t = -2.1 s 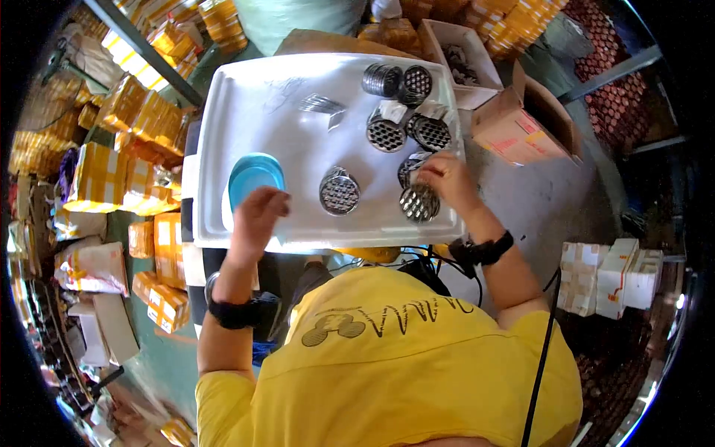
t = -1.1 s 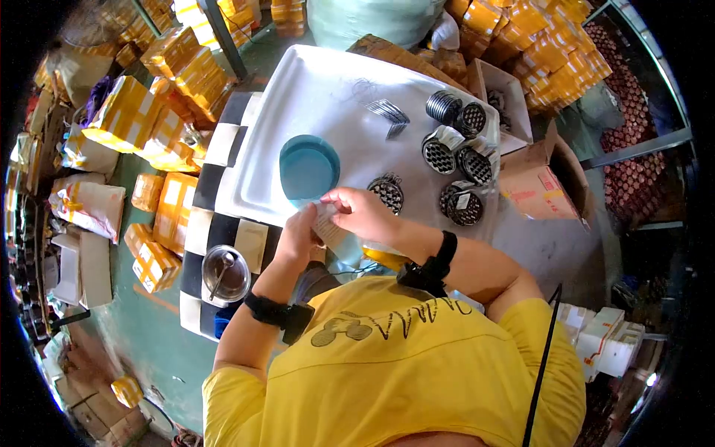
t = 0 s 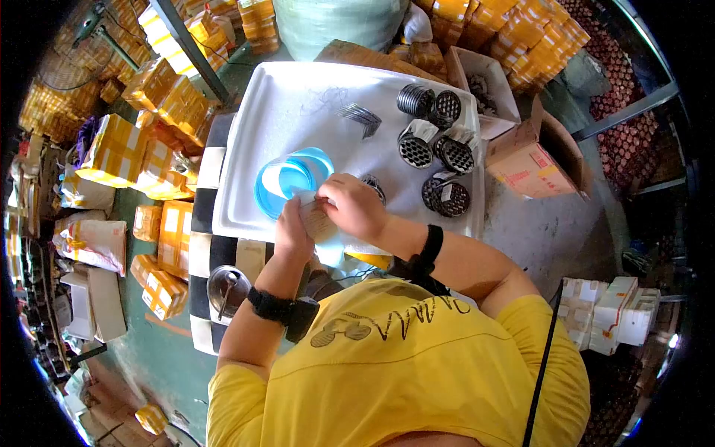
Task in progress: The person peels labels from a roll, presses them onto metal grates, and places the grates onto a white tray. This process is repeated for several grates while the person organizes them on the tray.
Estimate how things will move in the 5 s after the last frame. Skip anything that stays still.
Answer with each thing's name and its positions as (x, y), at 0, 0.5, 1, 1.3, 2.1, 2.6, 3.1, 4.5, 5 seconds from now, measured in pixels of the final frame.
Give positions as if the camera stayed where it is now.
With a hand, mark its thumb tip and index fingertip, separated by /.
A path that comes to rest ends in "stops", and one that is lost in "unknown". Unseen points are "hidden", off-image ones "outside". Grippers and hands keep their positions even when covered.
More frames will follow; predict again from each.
round metal grate: (373, 192) (373, 192) (366, 200) (378, 197) (376, 230) (369, 237) (362, 258) (376, 238) (376, 235)
white adhesive label: (317, 220) (403, 180) (458, 177) (456, 187) (395, 182) (390, 201) (396, 223) (377, 194) (379, 188)
left hand: (300, 203)/(303, 193) (282, 207)/(273, 212) (357, 198)/(347, 191) (356, 188)/(352, 185) (371, 211)/(377, 206) (367, 219)/(380, 209) (365, 235)/(379, 227) (368, 208)/(373, 204) (367, 207)/(372, 202)
right hand: (324, 203)/(324, 197) (423, 176)/(426, 172) (474, 181)/(473, 172) (471, 193)/(467, 188) (411, 180)/(409, 175) (405, 198)/(401, 188) (419, 216)/(402, 215) (387, 197)/(389, 183) (380, 196)/(380, 183)

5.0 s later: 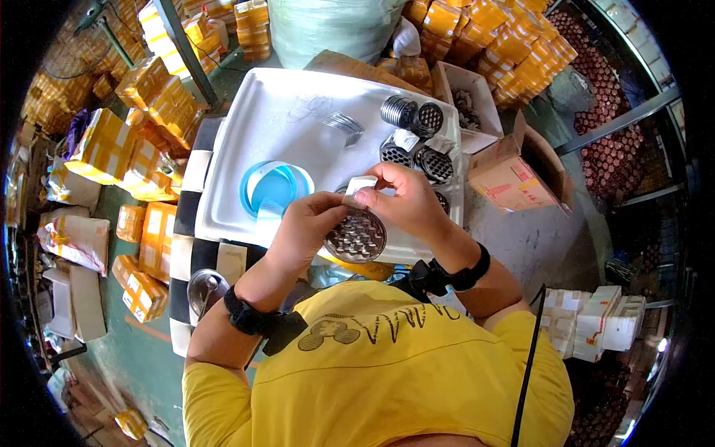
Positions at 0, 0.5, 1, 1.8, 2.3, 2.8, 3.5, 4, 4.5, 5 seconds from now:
round metal grate: (355, 235) (356, 237) (357, 240) (375, 260) (429, 208) (431, 207) (411, 206) stops
white adhesive label: (360, 190) (359, 190) (356, 196) (378, 224) (424, 193) (424, 193) (410, 192) (416, 190) (422, 188) (422, 187)
left hand: (347, 207)/(352, 204) (349, 207)/(355, 205) (352, 208)/(351, 208) (374, 226)/(371, 218) (296, 202)/(299, 196) (275, 220)/(279, 215) (387, 237)/(390, 230) (400, 200)/(401, 199) (365, 220)/(367, 215) (265, 230)/(256, 224)
right hand: (360, 197)/(361, 185) (360, 193)/(361, 187) (360, 191)/(364, 194) (385, 234)/(383, 226) (441, 202)/(439, 191) (437, 204)/(441, 191) (418, 202)/(428, 201) (423, 206)/(429, 199) (425, 199)/(432, 191) (424, 195)/(427, 189)

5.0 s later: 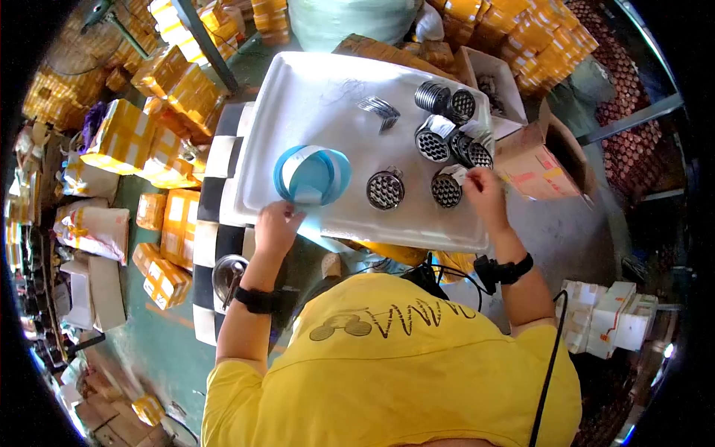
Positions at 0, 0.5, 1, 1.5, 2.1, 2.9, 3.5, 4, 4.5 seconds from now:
label roll with blue backing strip: (311, 178) (298, 187) (296, 189) (302, 186) (308, 182) (303, 176) stops
round metal grate: (384, 190) (384, 190) (384, 190) (384, 190) (384, 190) (388, 187) (366, 233) stops
white adhesive label: hidden (318, 226) (309, 224) (316, 227) (441, 183) (466, 187) (403, 193) (389, 207) (392, 206)
left hand: (301, 215)/(292, 210) (295, 214)/(310, 210) (290, 199)/(312, 203) (308, 215)/(312, 205) (330, 226)/(323, 223) (384, 179)/(381, 170) (371, 209)/(377, 197) (367, 218)/(377, 214) (371, 211)/(381, 209)
right hand: (462, 182)/(465, 176) (320, 225)/(323, 217) (314, 219)/(311, 199) (326, 222)/(325, 210) (467, 194)/(471, 188) (477, 197)/(474, 192) (416, 193)/(409, 177) (400, 208)/(391, 190) (406, 212)/(397, 173)

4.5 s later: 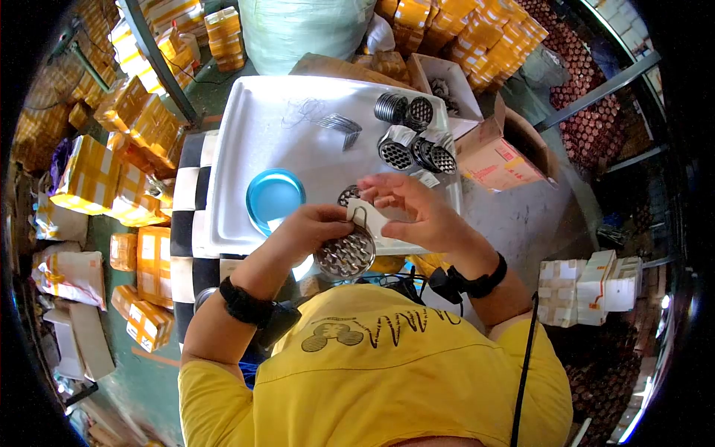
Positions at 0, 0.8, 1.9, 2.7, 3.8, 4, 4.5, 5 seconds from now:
round metal grate: (344, 251) (355, 255) (353, 242) (354, 245) (361, 250) (367, 260) (405, 217) (417, 197)
white adhesive label: (368, 218) (366, 223) (362, 196) (362, 196) (359, 210) (366, 231) (410, 197) (426, 179)
left hand: (348, 225)/(358, 222) (354, 232)/(361, 228) (344, 216)/(351, 214) (352, 206)/(351, 196) (361, 223)/(354, 223) (368, 233)/(362, 229) (353, 211)/(353, 207) (282, 261)/(279, 257)
right hand: (385, 222)/(371, 186) (372, 211)/(372, 205) (360, 206)/(366, 181) (353, 206)/(364, 204) (366, 216)/(365, 214) (377, 213)/(376, 213) (427, 193)/(426, 189) (330, 249)/(331, 246)

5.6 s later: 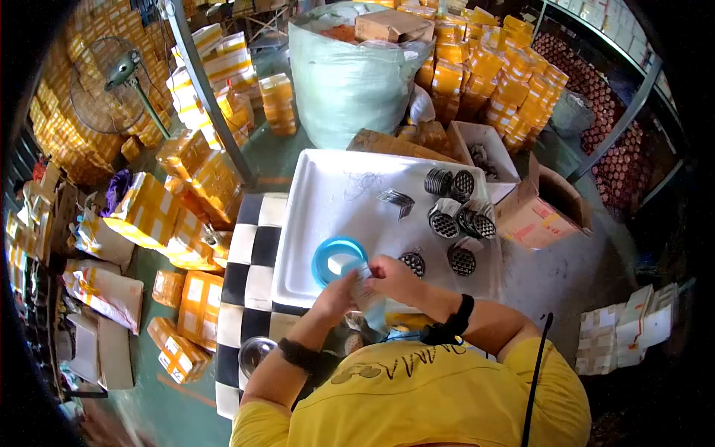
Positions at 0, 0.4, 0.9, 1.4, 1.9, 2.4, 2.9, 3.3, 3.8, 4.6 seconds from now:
round metal grate: (410, 265) (410, 265) (410, 265) (410, 265) (412, 267) (413, 268) (407, 292) (398, 291) (396, 295) (405, 293)
white adhesive label: (365, 291) (368, 286) (369, 290) (453, 251) (478, 251) (479, 250) (430, 254) (419, 262) (420, 272) (407, 263)
left hand: (351, 269)/(368, 276) (350, 264)/(364, 269) (350, 266)/(363, 269) (350, 296)/(338, 297) (407, 264)/(400, 252) (409, 263)/(406, 256) (413, 273)/(413, 263) (403, 277)/(408, 270) (400, 277)/(407, 273) (396, 278)/(403, 272)
right hand: (366, 279)/(364, 273) (372, 274)/(368, 261) (374, 271)/(373, 265) (463, 250)/(464, 250) (486, 261)/(484, 259) (485, 259)/(484, 252) (439, 257)/(433, 251) (430, 265)/(424, 257) (437, 267)/(423, 255) (417, 263)/(419, 257)

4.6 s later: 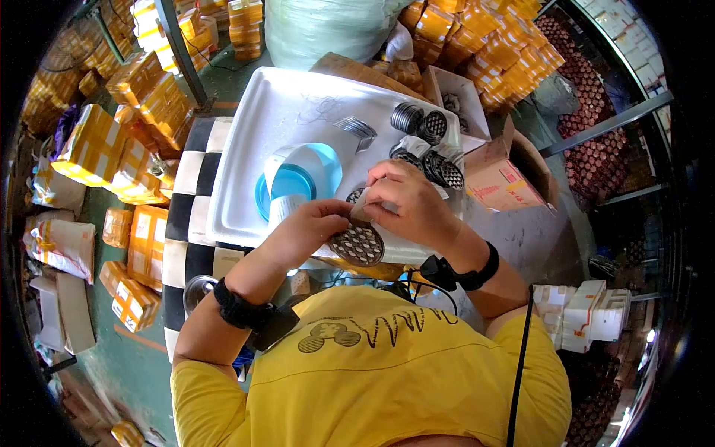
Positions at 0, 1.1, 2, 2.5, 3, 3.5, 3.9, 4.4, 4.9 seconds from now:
round metal grate: (355, 241) (358, 232) (357, 226) (380, 234) (394, 270) (426, 208) stops
white adhesive label: (362, 206) (364, 186) (360, 183) (378, 198) (403, 244) (421, 213) (433, 191) stops
left hand: (346, 222)/(356, 215) (348, 204)/(356, 203) (350, 200)/(353, 194) (375, 212)/(377, 207) (397, 245)/(392, 243) (284, 190)/(278, 184) (289, 221)/(281, 208) (323, 223)/(324, 210) (312, 180)/(324, 186)
right hand: (374, 207)/(377, 199) (365, 196)/(366, 186) (362, 195)/(358, 187) (390, 191)/(387, 191) (409, 242)/(407, 236) (426, 189)/(425, 181) (302, 242)/(307, 226) (324, 186)/(314, 193) (339, 202)/(337, 182)

